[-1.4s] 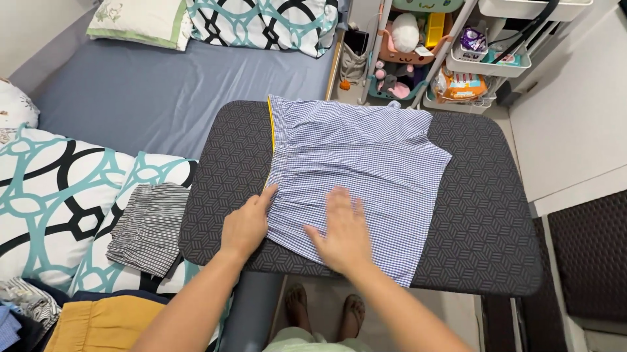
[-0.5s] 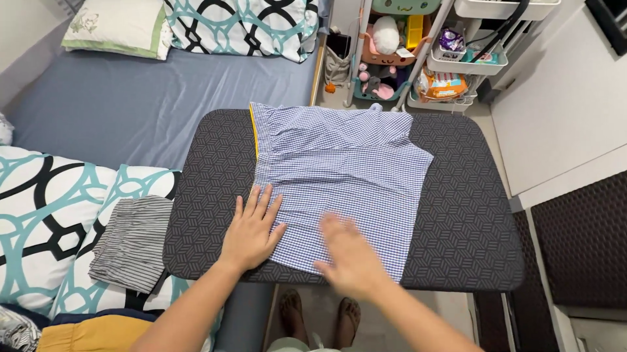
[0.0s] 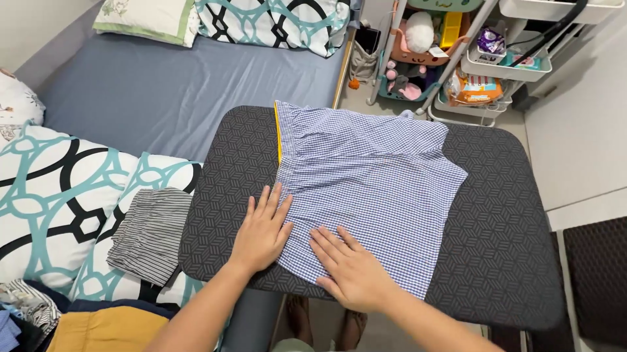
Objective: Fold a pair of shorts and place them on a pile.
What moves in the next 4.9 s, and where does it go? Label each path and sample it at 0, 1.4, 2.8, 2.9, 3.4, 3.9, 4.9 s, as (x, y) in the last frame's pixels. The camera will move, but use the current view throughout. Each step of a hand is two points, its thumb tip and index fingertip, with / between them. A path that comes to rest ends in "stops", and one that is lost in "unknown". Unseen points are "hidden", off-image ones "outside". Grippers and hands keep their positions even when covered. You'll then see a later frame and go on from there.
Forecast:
blue checkered shorts: (364, 191) (364, 191) (355, 202) (353, 223) (356, 211) stops
left hand: (292, 224)/(289, 195) (293, 208)/(297, 183) (265, 228)/(267, 207) (242, 245)/(249, 227) (299, 159)/(294, 159) (300, 157)/(273, 134) (295, 135)/(279, 131)
right hand: (320, 273)/(318, 230) (334, 262)/(354, 220) (464, 231)/(469, 237) (468, 259)/(469, 261) (418, 171)/(439, 164) (432, 188)/(449, 176) (428, 128)/(431, 139)

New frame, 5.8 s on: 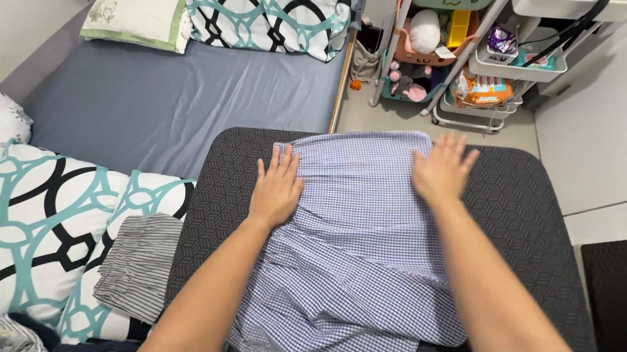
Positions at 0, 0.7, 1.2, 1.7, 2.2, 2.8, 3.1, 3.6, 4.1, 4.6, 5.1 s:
blue checkered shorts: (349, 240) (349, 240) (349, 240) (349, 240) (349, 240) (349, 240) (349, 240) (349, 240) (345, 247) (406, 158) (387, 246)
left hand: (302, 182)/(295, 155) (367, 208)/(367, 181) (345, 194)/(329, 159) (288, 199)/(284, 172) (287, 200)/(280, 172) (266, 204)/(278, 175) (264, 202)/(275, 173) (273, 241)/(251, 214) (274, 175)/(279, 173) (289, 199)/(281, 180) (304, 216)/(294, 224)
right hand: (407, 151)/(433, 128) (362, 230)/(371, 193) (410, 249)/(440, 213) (323, 235)/(314, 200) (325, 224)/(327, 186) (356, 170)/(375, 140) (359, 218)/(381, 187) (481, 264)/(490, 242) (481, 222)/(481, 213) (577, 251)/(572, 234) (474, 221)/(477, 203)

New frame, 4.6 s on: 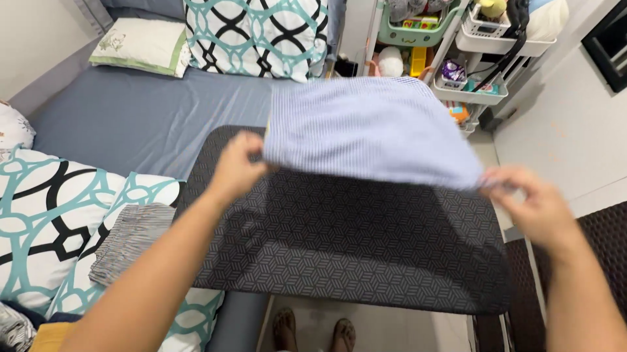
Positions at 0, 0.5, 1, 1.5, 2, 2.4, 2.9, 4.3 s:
blue checkered shorts: (364, 135) (360, 221) (362, 227) (360, 224) (364, 198) (361, 199) (361, 199) (356, 192)
left hand: (274, 168)/(268, 154) (287, 192)/(280, 202) (294, 175)/(290, 175) (296, 173)/(288, 167) (298, 137)/(285, 127) (326, 171)/(320, 148) (322, 210)/(317, 182) (303, 223)/(295, 207)
right hand: (488, 193)/(485, 182) (426, 191)/(429, 178) (412, 178)/(415, 167) (403, 181)/(405, 175) (414, 133)/(425, 130) (394, 172)/(410, 150) (391, 232)/(414, 208) (428, 198)/(430, 195)

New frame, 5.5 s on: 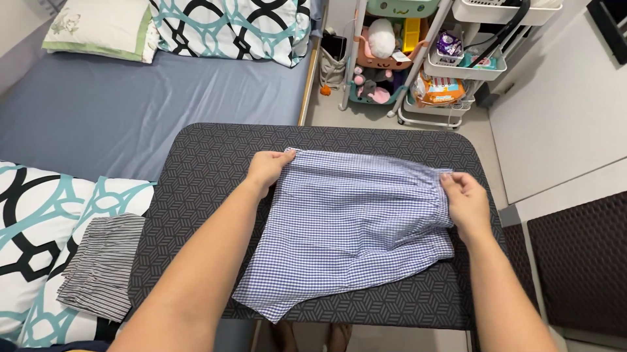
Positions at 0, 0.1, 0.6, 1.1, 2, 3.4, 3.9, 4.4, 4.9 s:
blue checkered shorts: (348, 223) (346, 222) (342, 218) (337, 150) (333, 173) (344, 192) (335, 190) (338, 182) (341, 184)
left hand: (294, 152)/(298, 163) (294, 151)/(297, 159) (286, 150)/(277, 132) (248, 139)/(254, 134) (267, 111)/(259, 120) (283, 150)/(287, 129) (286, 154)/(277, 131) (280, 160)/(281, 131) (301, 196)/(288, 165)
right hand: (443, 174)/(442, 177) (434, 178)/(434, 182) (408, 184)/(420, 165) (411, 161)/(407, 151) (424, 137)/(428, 139) (417, 149)/(436, 134) (401, 173)/(426, 147) (408, 142)/(419, 134) (346, 166)/(363, 138)

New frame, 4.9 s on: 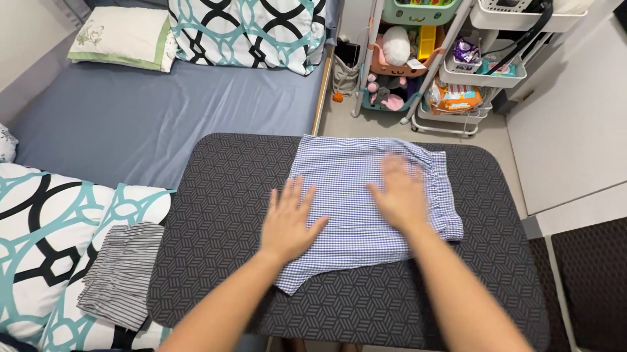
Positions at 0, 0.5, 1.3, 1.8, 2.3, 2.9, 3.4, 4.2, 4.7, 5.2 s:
blue checkered shorts: (364, 203) (364, 203) (365, 203) (381, 124) (358, 240) (361, 234) (371, 233) (372, 246) (374, 244) (321, 240)
left hand: (324, 216)/(311, 184) (304, 269)/(287, 230) (315, 167)/(308, 162) (265, 124)/(264, 106) (267, 262)/(283, 248) (282, 179)/(256, 154) (295, 159)/(294, 151) (345, 232)/(336, 198) (389, 273)/(373, 226) (285, 230)/(296, 228)
right hand: (369, 184)/(387, 156) (358, 230)/(375, 197) (429, 173)/(428, 171) (487, 168)/(494, 155) (471, 254)/(451, 238) (419, 190)/(430, 168) (440, 194)/(438, 184) (414, 206)/(438, 179) (443, 241)/(450, 226) (324, 221)/(340, 185)

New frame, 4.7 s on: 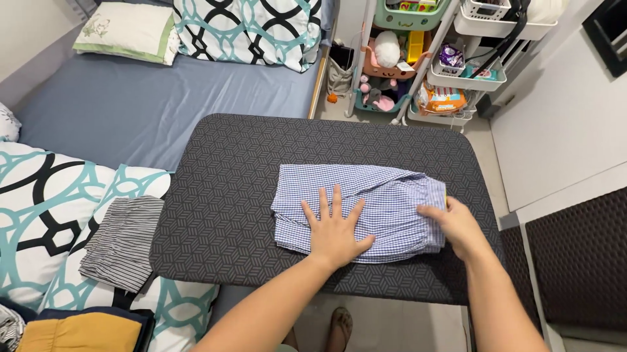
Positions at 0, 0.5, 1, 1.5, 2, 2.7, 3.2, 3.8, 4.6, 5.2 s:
blue checkered shorts: (359, 212) (311, 206) (320, 204) (341, 177) (337, 182) (335, 181) (331, 180) (316, 191) (124, 218) (128, 227)
left hand: (371, 235)/(358, 195) (279, 196)/(288, 199) (294, 228)/(288, 215) (299, 174)/(280, 161) (299, 179)/(292, 161) (297, 172)/(301, 155) (332, 188)/(320, 158) (292, 175)/(288, 175) (90, 257)/(59, 241) (127, 255)/(95, 252)
right hand: (419, 209)/(426, 200) (315, 185)/(329, 157) (346, 171)/(354, 166) (383, 192)/(395, 183) (378, 162)/(380, 167) (375, 158)/(374, 161) (337, 184)/(352, 157) (342, 185)/(360, 170) (135, 181)/(123, 163) (141, 202)/(121, 175)

